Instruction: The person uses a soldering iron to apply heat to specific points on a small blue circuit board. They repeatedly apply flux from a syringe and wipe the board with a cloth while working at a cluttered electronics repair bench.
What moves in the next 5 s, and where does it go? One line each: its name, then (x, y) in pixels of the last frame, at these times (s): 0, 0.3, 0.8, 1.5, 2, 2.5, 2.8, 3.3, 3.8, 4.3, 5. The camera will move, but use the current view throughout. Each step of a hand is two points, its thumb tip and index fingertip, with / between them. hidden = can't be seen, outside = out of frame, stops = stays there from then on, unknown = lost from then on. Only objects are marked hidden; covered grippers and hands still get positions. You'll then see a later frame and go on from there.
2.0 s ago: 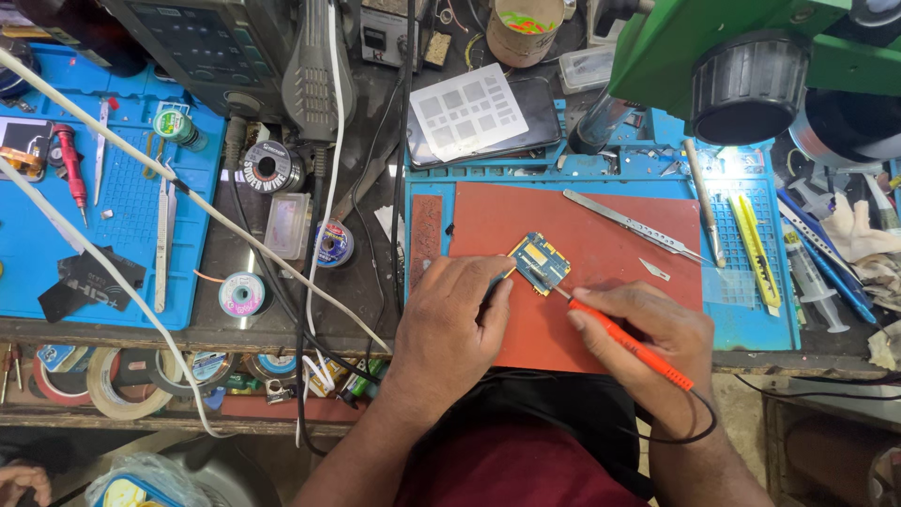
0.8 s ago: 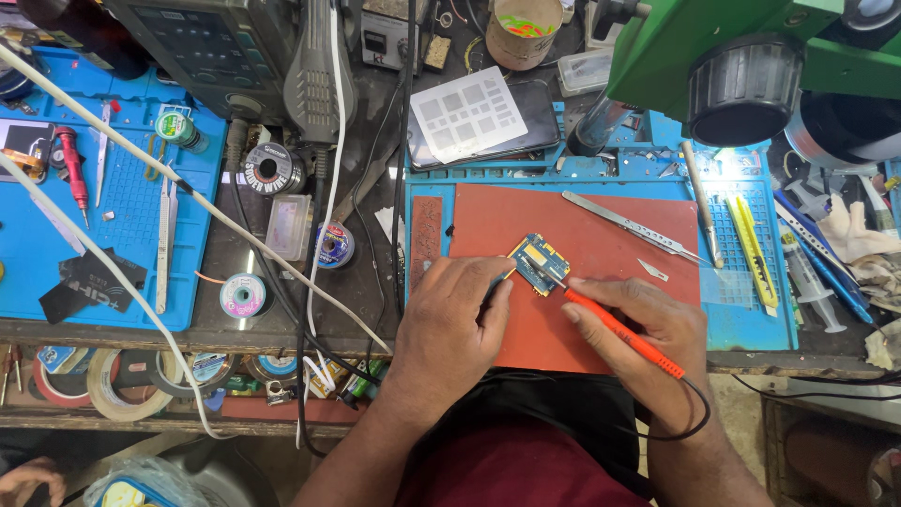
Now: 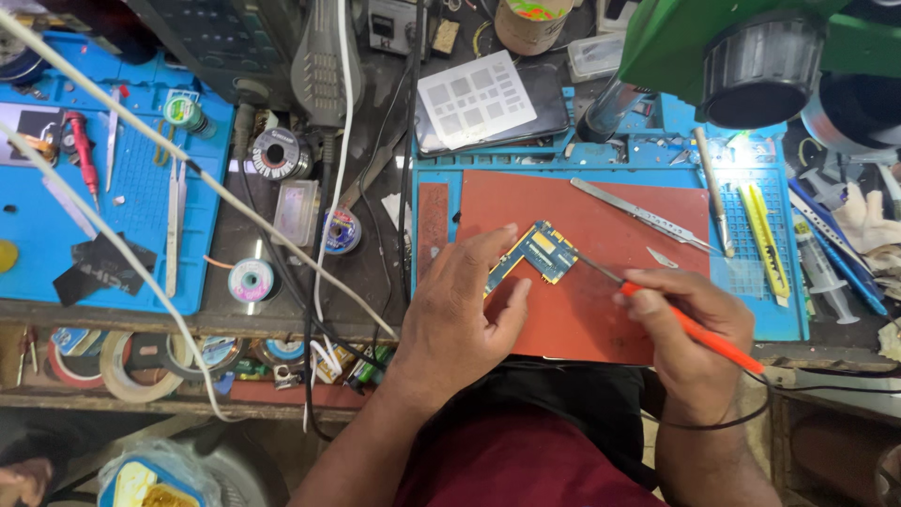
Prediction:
orange-handled soldering iron: (679, 318) (697, 344) (697, 383) (691, 378) (643, 366) (603, 340) (602, 341) (599, 339) (621, 353) (819, 314) (884, 306)
small blue L-shaped circuit board: (541, 251) (537, 250) (536, 249) (572, 246) (577, 247) stops
left hand: (523, 287)/(507, 227) (498, 304)/(506, 300) (479, 300)/(465, 266) (503, 295)/(494, 258) (497, 289)/(493, 254) (510, 288)/(502, 244) (510, 288)/(505, 247) (511, 289)/(506, 252) (512, 286)/(507, 252) (497, 290)/(492, 258) (501, 291)/(496, 260)
right hand: (643, 294)/(638, 277) (692, 315)/(665, 304) (670, 380)/(649, 346) (678, 363)/(658, 333) (611, 349)/(609, 319) (566, 316)/(569, 292) (563, 318)/(569, 292) (564, 317)/(570, 293) (585, 327)/(589, 306) (790, 272)/(808, 266) (839, 287)/(875, 271)

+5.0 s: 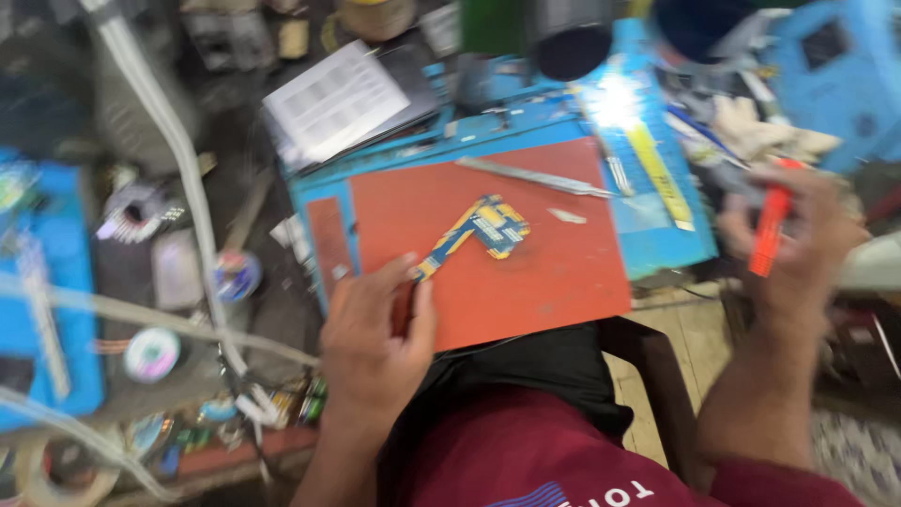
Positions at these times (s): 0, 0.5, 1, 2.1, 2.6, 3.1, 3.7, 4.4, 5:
orange-handled soldering iron: (776, 204) (691, 281) (606, 251) (604, 255) (720, 262) (738, 247) (587, 278) (592, 288) (558, 298)
small blue L-shaped circuit board: (487, 228) (483, 226) (482, 226) (482, 226) (483, 227) (482, 231) (496, 265) (491, 289) (490, 293)
clear flux syringe: hidden (589, 271) (522, 260) (524, 259) (621, 231) (697, 181) stops
left hand: (425, 288)/(408, 260) (432, 284)/(415, 253) (433, 283)/(419, 251) (436, 282)/(419, 254) (435, 284)/(418, 253) (432, 283)/(415, 254) (414, 275)/(428, 241) (532, 352)/(417, 237) (522, 349)/(420, 238)
right hand: (736, 196)/(761, 173) (653, 264)/(691, 249) (568, 251)/(593, 241) (568, 248)/(588, 244) (671, 243)/(710, 232) (739, 239)/(732, 201) (553, 272)/(541, 245) (560, 275)/(548, 251) (514, 289)/(510, 262)

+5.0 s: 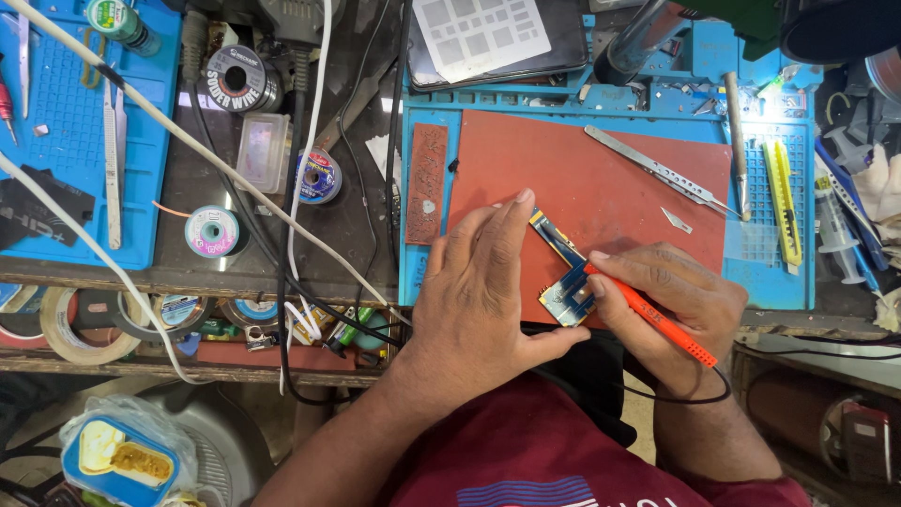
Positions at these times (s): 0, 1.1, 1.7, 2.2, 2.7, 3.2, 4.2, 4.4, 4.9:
orange-handled soldering iron: (639, 303) (638, 306) (640, 304) (642, 300) (643, 300) (645, 305) (679, 294) (591, 310) (520, 297)
small blue L-shaped circuit board: (570, 276) (569, 273) (570, 273) (572, 272) (572, 273) (573, 273) (526, 227) stops
left hand: (576, 341)/(523, 196) (579, 342)/(525, 196) (577, 342)/(525, 197) (575, 343)/(525, 198) (575, 343)/(524, 198) (577, 343)/(525, 198) (573, 342)/(513, 219) (482, 318)/(450, 288) (467, 317)/(441, 296)
right hand: (591, 280)/(599, 250) (587, 282)/(597, 253) (590, 282)/(599, 251) (596, 278)/(605, 247) (594, 278)/(604, 247) (597, 280)/(607, 248) (642, 270)/(657, 265) (570, 303)/(571, 272) (500, 299)/(491, 263)

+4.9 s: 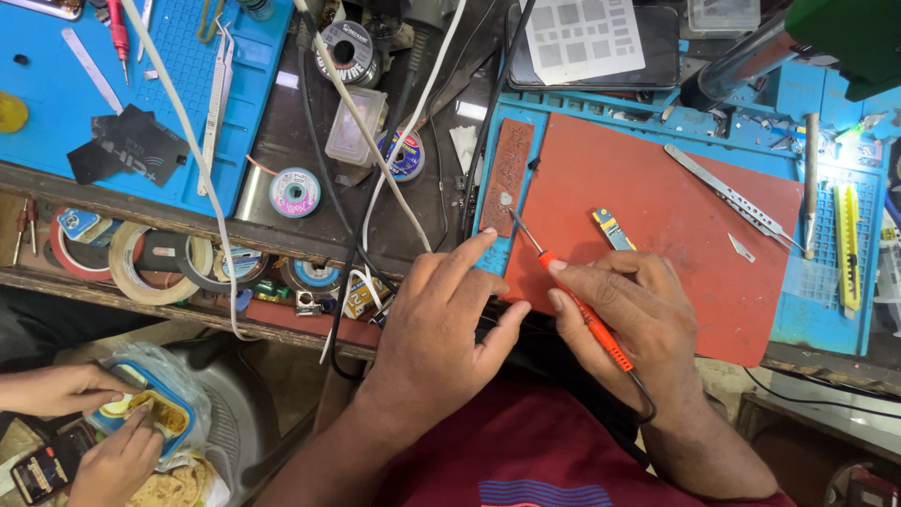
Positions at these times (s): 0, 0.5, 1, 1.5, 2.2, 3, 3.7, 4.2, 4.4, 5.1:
orange-handled soldering iron: (577, 300) (580, 302) (580, 293) (578, 294) (576, 292) (577, 285) (569, 287) (588, 283) stops
right hand: (554, 300)/(554, 263) (564, 297)/(565, 260) (563, 295)/(562, 259) (561, 295)/(563, 257) (555, 300)/(553, 259) (558, 296)/(558, 255) (553, 295)/(552, 252) (569, 289)/(573, 251) stops

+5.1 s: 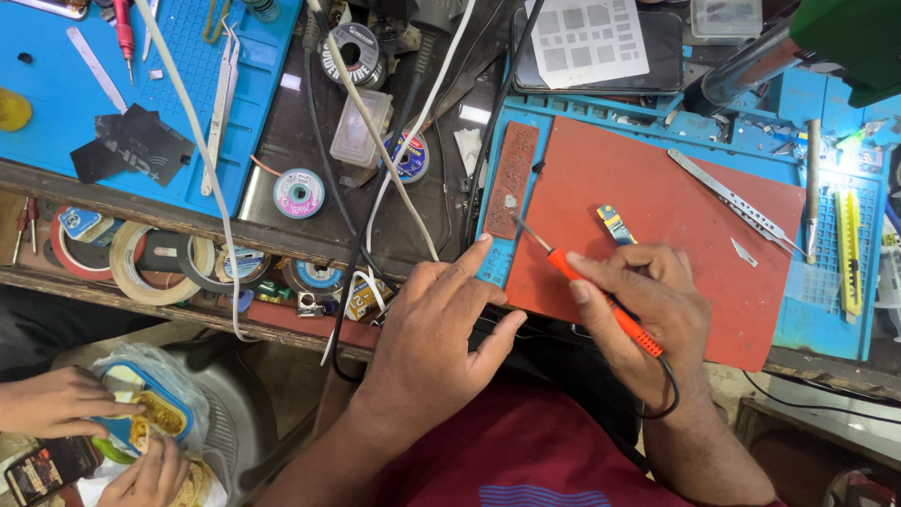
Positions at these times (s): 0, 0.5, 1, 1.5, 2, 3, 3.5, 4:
orange-handled soldering iron: (593, 290) (584, 289) (589, 292) (583, 291) (788, 334) (694, 315) stops
small blue L-shaped circuit board: (617, 227) (617, 227) (617, 227) (617, 227) (617, 227) (636, 280) stops
left hand: (518, 324)/(496, 297) (517, 326)/(495, 298) (517, 325)/(493, 298) (515, 324)/(494, 297) (535, 326)/(519, 305) (633, 345)/(608, 215) stops
right hand: (576, 289)/(580, 254) (566, 292)/(571, 252) (572, 294)/(575, 254) (565, 296)/(568, 256) (772, 309)/(772, 288) (651, 283)/(662, 262) stops

